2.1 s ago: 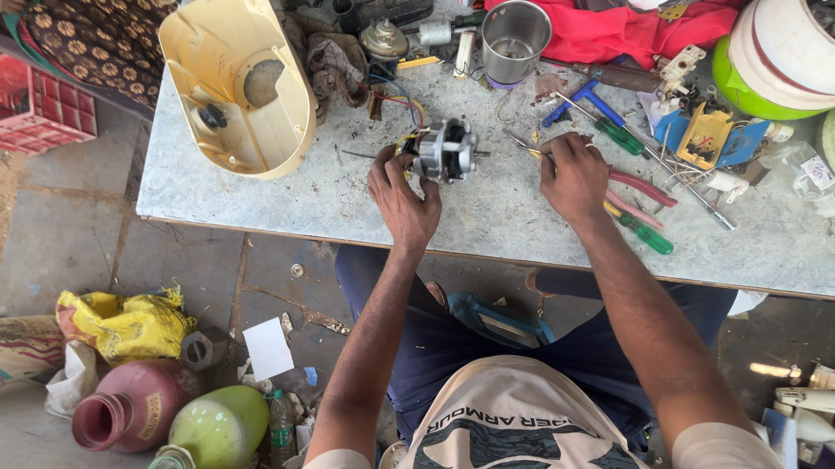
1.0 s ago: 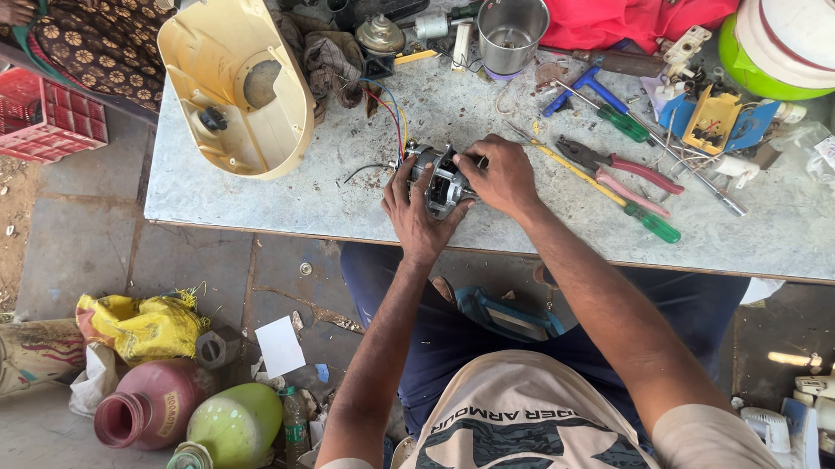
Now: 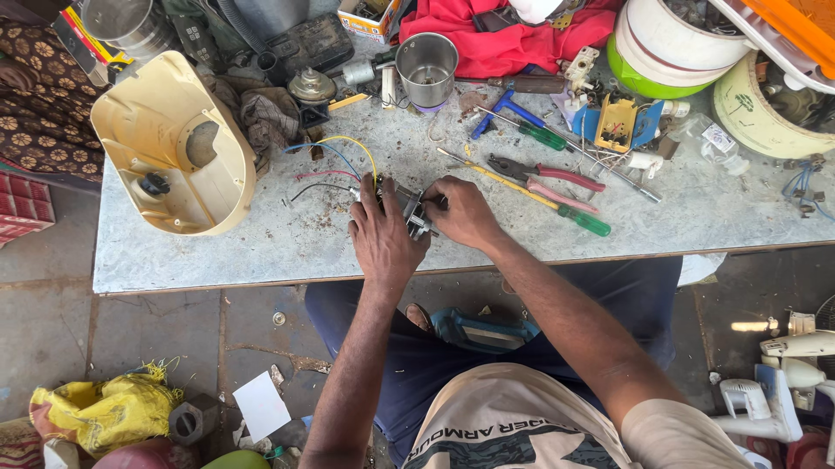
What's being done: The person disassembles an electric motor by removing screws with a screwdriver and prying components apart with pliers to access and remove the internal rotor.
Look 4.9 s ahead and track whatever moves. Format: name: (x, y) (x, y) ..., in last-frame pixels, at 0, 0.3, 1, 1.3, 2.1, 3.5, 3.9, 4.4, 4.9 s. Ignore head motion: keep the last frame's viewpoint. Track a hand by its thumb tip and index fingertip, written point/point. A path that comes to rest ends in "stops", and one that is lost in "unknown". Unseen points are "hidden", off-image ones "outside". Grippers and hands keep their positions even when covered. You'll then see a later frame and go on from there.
left hand: (422, 235)/(385, 178) (420, 237)/(392, 179) (423, 233)/(386, 178) (422, 231)/(384, 180) (428, 237)/(385, 183) (408, 230)/(390, 189) stops
right hand: (426, 208)/(427, 200) (427, 209)/(429, 201) (427, 208)/(430, 200) (428, 207)/(431, 201) (432, 219)/(428, 210) (427, 222)/(430, 208) stops

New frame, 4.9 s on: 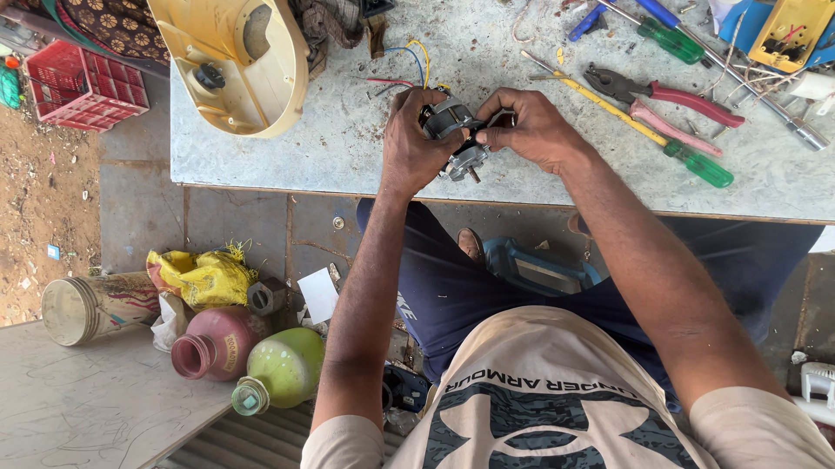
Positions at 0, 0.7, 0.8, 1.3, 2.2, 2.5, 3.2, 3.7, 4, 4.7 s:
electric motor with colored wires: (453, 132) (458, 133) (459, 132) (463, 132) (470, 131) (471, 128) (471, 128) (472, 130) (468, 129) (459, 123)
long yellow screwdriver with green handle: (630, 121) (630, 121) (630, 121) (634, 126) (577, 209) (566, 222) (564, 225) (580, 221) (576, 223) (581, 212)
long thin metal bolt: (497, 117) (496, 122) (508, 118) (538, 103) stops
left hand: (465, 137)/(439, 100) (457, 142)/(443, 90) (458, 142)/(444, 89) (466, 148)/(451, 94) (503, 157)/(454, 91) (495, 155)/(456, 92) (492, 156)/(456, 91) (495, 163)/(453, 93) (495, 162)/(449, 97) (489, 154)/(441, 92)
right hand: (477, 141)/(479, 124) (483, 139)/(488, 118) (495, 137)/(503, 117) (667, 171)/(686, 155) (614, 260)/(619, 237) (605, 278)/(608, 253) (609, 281)/(607, 258) (637, 282)/(646, 264) (628, 284)/(645, 263) (633, 263)/(641, 243)

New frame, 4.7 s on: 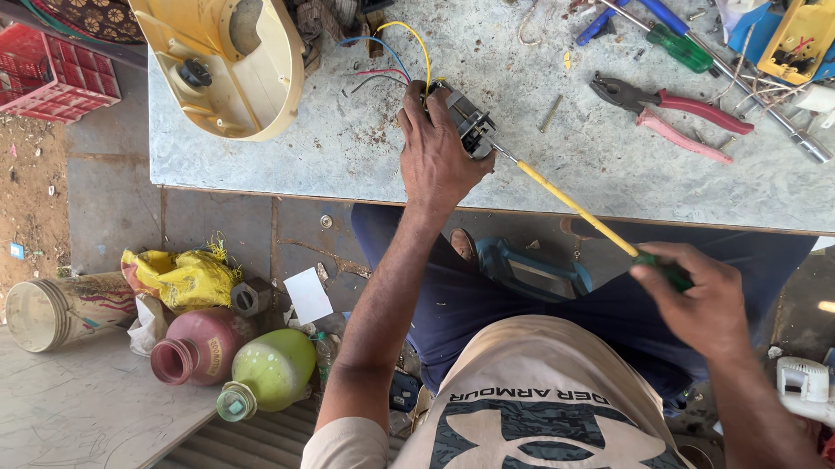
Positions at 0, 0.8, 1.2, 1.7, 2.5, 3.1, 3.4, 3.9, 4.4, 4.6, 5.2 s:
long yellow screwdriver with green handle: (584, 215) (563, 222) (561, 218) (581, 199) (607, 103) stops
left hand: (491, 154)/(442, 90) (488, 157)/(444, 94) (493, 151)/(442, 91) (507, 151)/(441, 93) (481, 141)/(445, 89) (483, 139)/(444, 87) (480, 135)/(438, 85) (477, 133)/(439, 84) (475, 140)/(442, 83) stops
right hand: (636, 267)/(644, 247) (607, 270)/(608, 252) (603, 264)/(608, 249) (615, 255)/(626, 242) (489, 136)/(492, 132) (493, 135)/(495, 129) (489, 136)/(493, 127) (489, 133)/(494, 127) (488, 134)/(496, 126) (490, 135)/(499, 127) (487, 125)/(493, 123)

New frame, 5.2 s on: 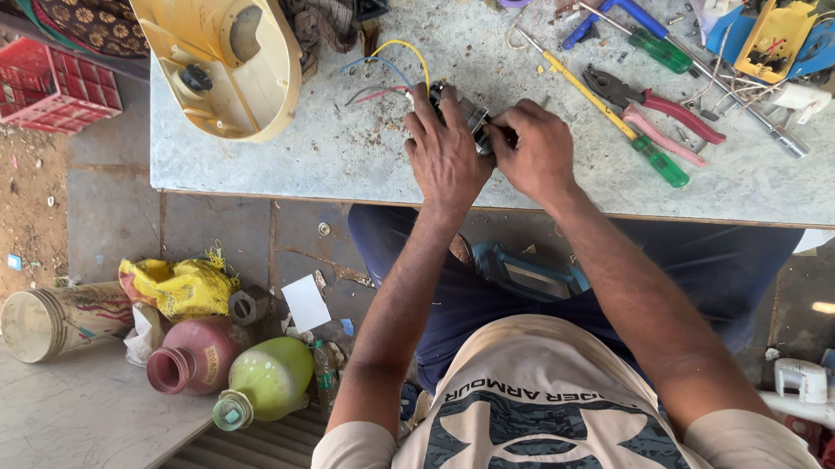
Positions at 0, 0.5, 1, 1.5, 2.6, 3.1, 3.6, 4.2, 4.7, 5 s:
electric motor with colored wires: (463, 120) (467, 118) (463, 120) (456, 128) (439, 124) (439, 124) (466, 133) (476, 154) stops
left hand: (481, 145)/(444, 87) (487, 140)/(450, 86) (484, 158)/(447, 87) (480, 167)/(442, 91) (477, 156)/(420, 89) (478, 158)/(421, 89) (461, 179)/(474, 100) (460, 174)/(477, 116) (456, 171)/(478, 125) (457, 175)/(478, 123)
right hand: (491, 130)/(497, 127) (494, 132)/(506, 131) (493, 129)/(503, 124) (489, 138)/(497, 138) (469, 125)/(478, 114) (476, 123)/(490, 122) (496, 126)/(505, 119) (510, 139)/(517, 130) stops

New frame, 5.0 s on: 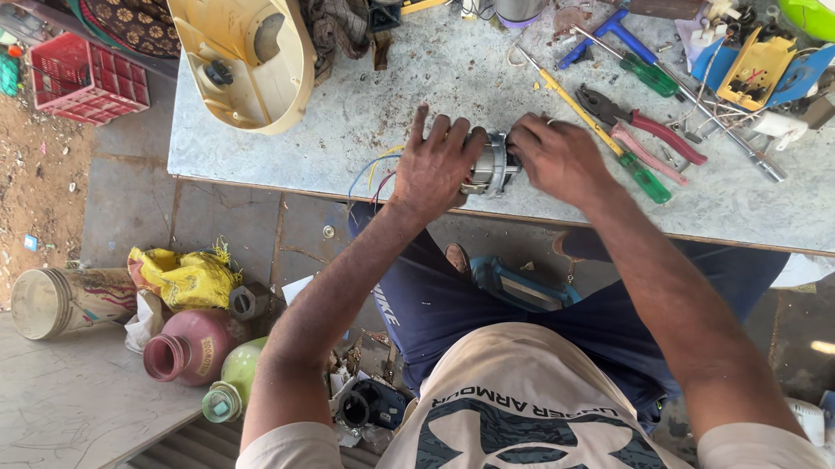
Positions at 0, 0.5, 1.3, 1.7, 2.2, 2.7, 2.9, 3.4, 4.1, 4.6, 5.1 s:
electric motor with colored wires: (478, 163) (472, 158) (477, 164) (477, 165) (476, 166) (476, 167) (471, 165) (464, 126) stops
pliers with red and pink handles: (629, 126) (629, 126) (642, 122) (627, 169) (571, 179) (619, 145) (638, 141) (661, 151) (712, 182) (744, 206) (719, 225)
left hand: (455, 182)/(477, 133) (456, 173)/(470, 122) (460, 201)/(474, 130) (468, 211)/(473, 131) (459, 216)/(488, 139) (456, 212)/(488, 137) (451, 211)/(484, 138) (537, 168)/(539, 86) (666, 100)/(670, 91) (563, 63)/(573, 44) (572, 97)/(570, 90)
right hand: (513, 151)/(514, 141) (619, 129)/(642, 96) (658, 139)/(675, 126) (663, 191)/(648, 198) (595, 214)/(578, 187) (644, 176)/(635, 161) (664, 166)/(650, 152) (680, 189)/(659, 162) (684, 225)/(652, 196) (701, 252)/(702, 241) (690, 239)/(670, 215)

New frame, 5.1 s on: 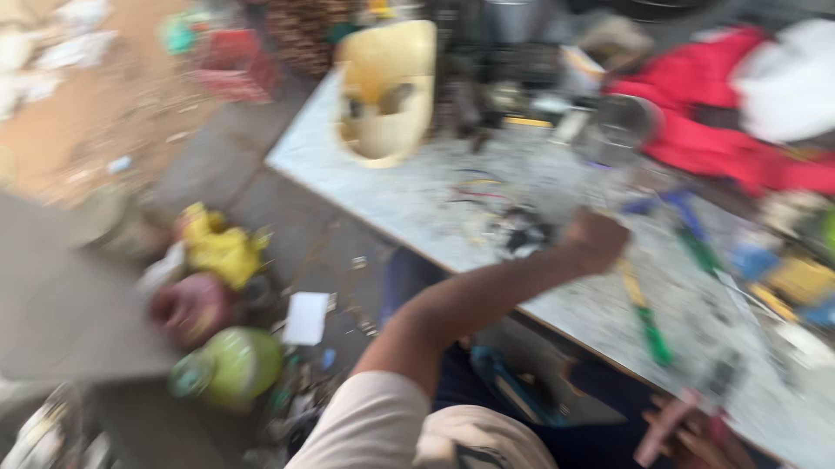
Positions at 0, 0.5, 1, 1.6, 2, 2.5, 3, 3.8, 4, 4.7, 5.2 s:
electric motor with colored wires: (521, 232) (521, 232) (521, 232) (521, 232) (518, 237) (520, 240) (524, 245) (529, 253) (529, 255) (532, 259) (517, 236)
pliers with red and pink handles: (698, 406) (702, 443) (725, 405) (727, 443) (589, 352) (579, 307) (568, 302) (568, 317) (568, 321) (574, 332) (714, 334)
left hand: (605, 250)/(605, 244) (705, 309)/(713, 283) (701, 313)/(714, 286) (694, 325)/(704, 295) (556, 283)/(519, 206) (534, 295)/(536, 233) (536, 294)/(539, 238) (537, 299)/(538, 231) (536, 300)/(538, 232) (536, 302)/(536, 232) (534, 279)/(522, 217)
right hand: (672, 415)/(660, 385) outside/(687, 460) (638, 403)/(638, 376) (677, 464)/(697, 426) (581, 403)/(574, 359) (581, 341)/(576, 309) (574, 347)/(569, 318) (572, 359)/(581, 335) (572, 356)/(580, 336) (577, 369)/(583, 347) (684, 373)/(693, 341)

